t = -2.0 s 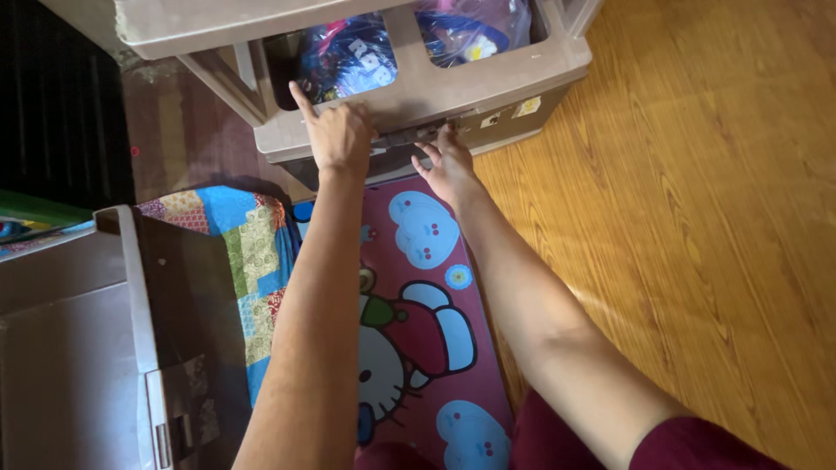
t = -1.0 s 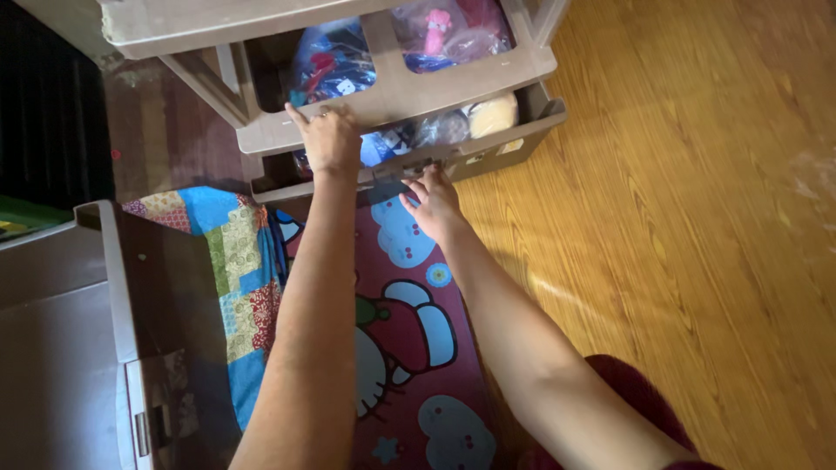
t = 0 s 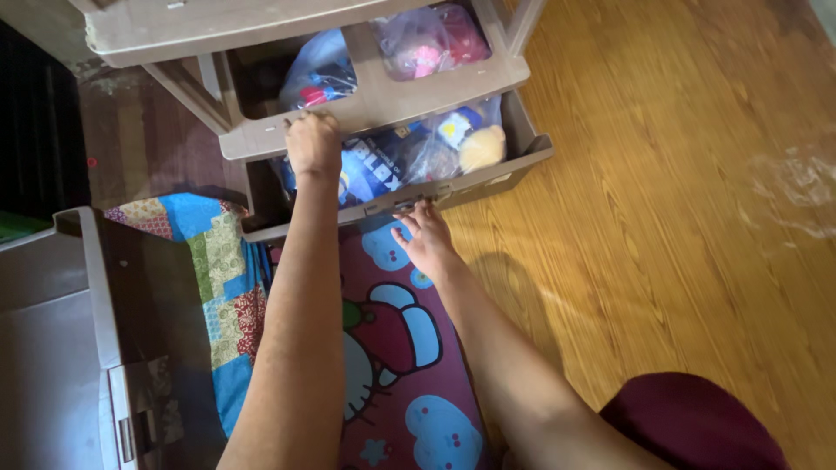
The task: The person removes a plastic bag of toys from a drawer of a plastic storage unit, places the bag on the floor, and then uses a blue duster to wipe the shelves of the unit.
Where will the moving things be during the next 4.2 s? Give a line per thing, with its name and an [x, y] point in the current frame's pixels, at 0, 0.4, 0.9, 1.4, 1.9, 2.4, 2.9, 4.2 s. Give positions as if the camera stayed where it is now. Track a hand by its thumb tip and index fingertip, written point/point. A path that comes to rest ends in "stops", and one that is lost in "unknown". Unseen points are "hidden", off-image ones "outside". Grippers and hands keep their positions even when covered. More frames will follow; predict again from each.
brown plastic drawer: [389, 150] [392, 157] [391, 163] [393, 167] [390, 174] [399, 178] [397, 189] [395, 223]
left hand: [317, 126]/[314, 115] [318, 123]/[321, 129] [315, 131]/[318, 132] [313, 135]/[319, 134] [317, 133]/[321, 138] [320, 133]/[322, 132] [317, 128]/[318, 137] [290, 262]/[233, 234]
right hand: [419, 203]/[414, 196] [424, 219]/[421, 212] [423, 243]/[424, 245] [429, 250]/[431, 250] [435, 258]/[431, 261] [447, 258]/[445, 263] [446, 284]/[444, 288] [427, 290]/[428, 297]

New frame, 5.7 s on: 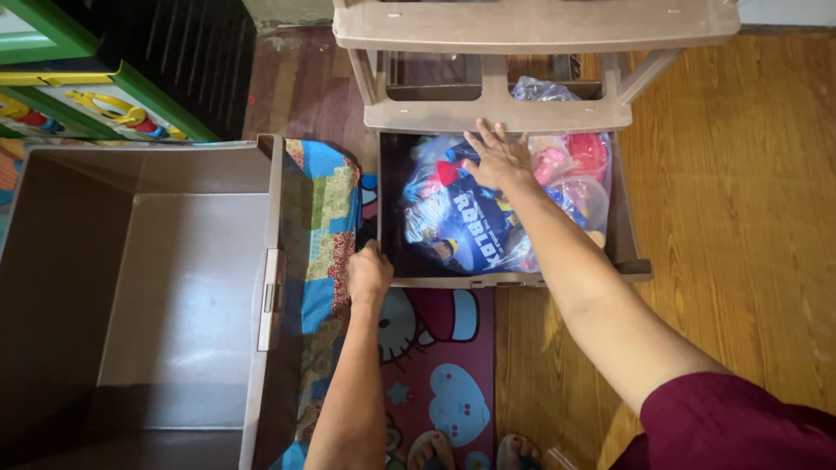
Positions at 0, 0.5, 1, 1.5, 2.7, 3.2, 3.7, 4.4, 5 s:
brown plastic drawer: [503, 196] [503, 193] [503, 196] [503, 198] [489, 199] [488, 200] [485, 203] stops
left hand: [383, 255]/[378, 250] [384, 255]/[380, 250] [394, 208]/[376, 198] [387, 216]/[376, 199] [379, 215]/[371, 202] [379, 214]/[370, 200] [382, 218]/[365, 199] [391, 208]/[361, 191] [503, 146]/[515, 114]
right hand: [464, 164]/[468, 131] [460, 169]/[468, 131] [462, 175]/[468, 133] [460, 179]/[467, 132] [606, 190]/[631, 158] [620, 222]/[631, 223] [621, 226]/[632, 233] [616, 235]/[625, 242] [616, 238]/[624, 245]

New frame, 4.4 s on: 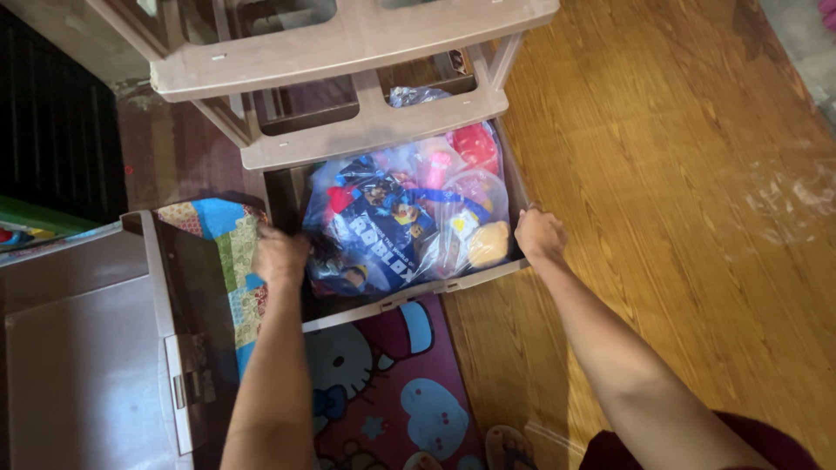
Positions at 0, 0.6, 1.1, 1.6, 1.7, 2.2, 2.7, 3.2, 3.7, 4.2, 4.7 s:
brown plastic drawer: [392, 213] [389, 214] [385, 219] [380, 227] [379, 228] [380, 229] [385, 232] [387, 237] [389, 230] [391, 230] [392, 242]
left hand: [299, 242]/[264, 233] [396, 151]/[398, 118] [397, 133]/[399, 114] [396, 135]/[396, 117] [396, 140]/[396, 118] [395, 128]/[396, 119] [403, 144]/[394, 116] [282, 220]/[252, 186] [278, 289]/[262, 269] [267, 283]/[258, 270] [266, 282]/[258, 266]
right hand: [522, 211]/[534, 215] [522, 215]/[532, 219] [524, 219]/[534, 223] [513, 251]/[523, 255] [512, 252]/[522, 257] [513, 261]/[523, 265] [513, 266]/[524, 270] [504, 272]/[517, 273] [509, 253]/[516, 231] [508, 255]/[516, 238] [508, 270]/[514, 262]

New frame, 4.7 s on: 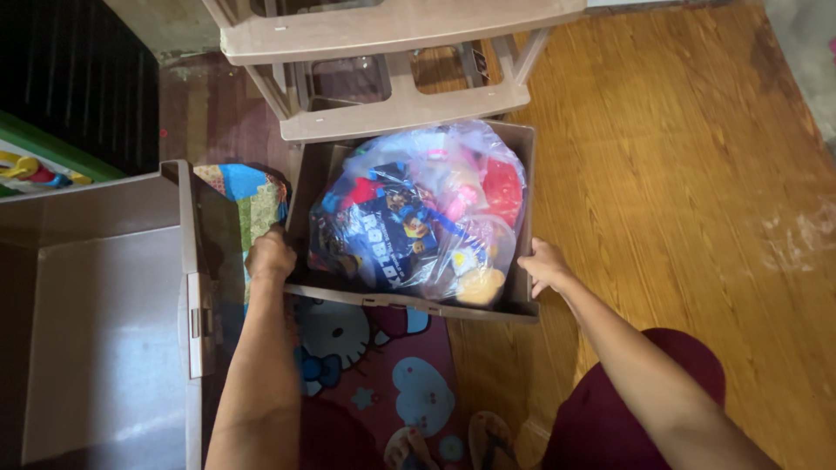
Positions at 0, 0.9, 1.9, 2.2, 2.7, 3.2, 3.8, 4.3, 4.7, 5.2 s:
brown plastic drawer: [411, 222] [416, 219] [418, 215] [419, 219] [416, 229] [433, 229] [489, 252] [537, 268] [614, 259] [651, 303]
left hand: [289, 248]/[282, 233] [302, 206]/[294, 200] [301, 210]/[297, 192] [301, 208]/[293, 191] [300, 208]/[295, 189] [314, 212]/[306, 197] [375, 233]/[369, 233] [427, 230]/[421, 229] [507, 214]/[498, 203] [568, 209]/[565, 198]
right hand: [519, 259]/[525, 253] [526, 214]/[540, 187] [536, 216]/[543, 179] [531, 222]/[543, 192] [527, 251]/[523, 232] [548, 246]/[557, 219] [606, 279]/[607, 267] [655, 306]/[656, 294] [736, 324]/[746, 321] [732, 410]/[732, 422]

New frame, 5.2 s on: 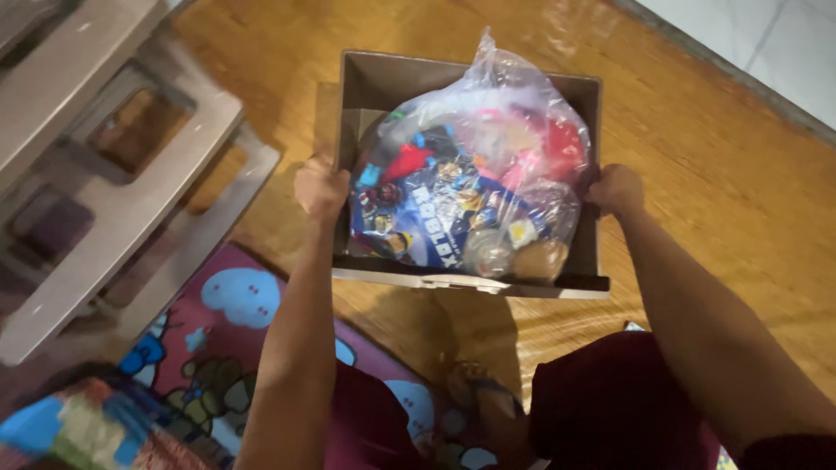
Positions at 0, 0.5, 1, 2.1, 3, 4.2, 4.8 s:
brown plastic drawer: [470, 176] [471, 182] [474, 182] [481, 192] stops
clear plastic bag of toys: [470, 170] [470, 170] [470, 170] [470, 170] [482, 190] [476, 185] [481, 184]
left hand: [340, 169]/[329, 163] [346, 169]/[345, 166] [354, 169]/[347, 153] [357, 234]/[347, 200] stops
right hand: [589, 193]/[597, 201] [584, 212]/[592, 205] [584, 204]/[594, 193] [510, 131]/[544, 100] [480, 122]/[512, 99] [488, 108]/[501, 113] [510, 120]/[513, 115]

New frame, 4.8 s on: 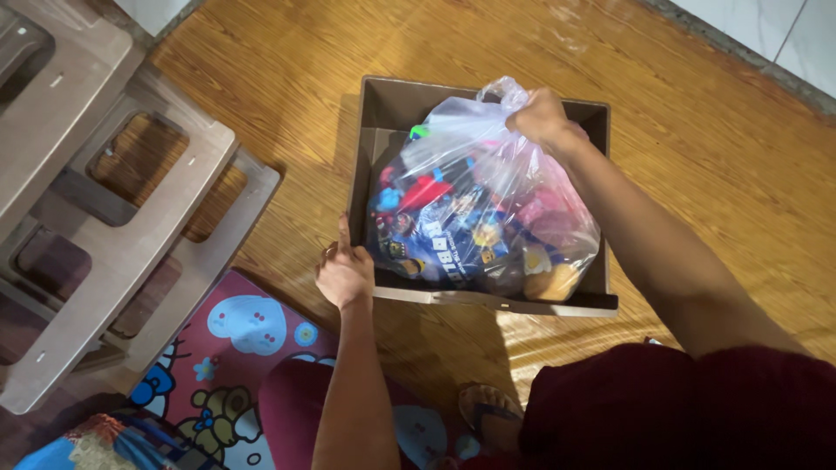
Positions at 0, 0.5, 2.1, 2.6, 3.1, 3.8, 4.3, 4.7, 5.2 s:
brown plastic drawer: [483, 197] [483, 198] [462, 205] stops
clear plastic bag of toys: [481, 200] [488, 193] hidden hidden hidden [712, 198] [705, 209] [708, 218] [711, 224]

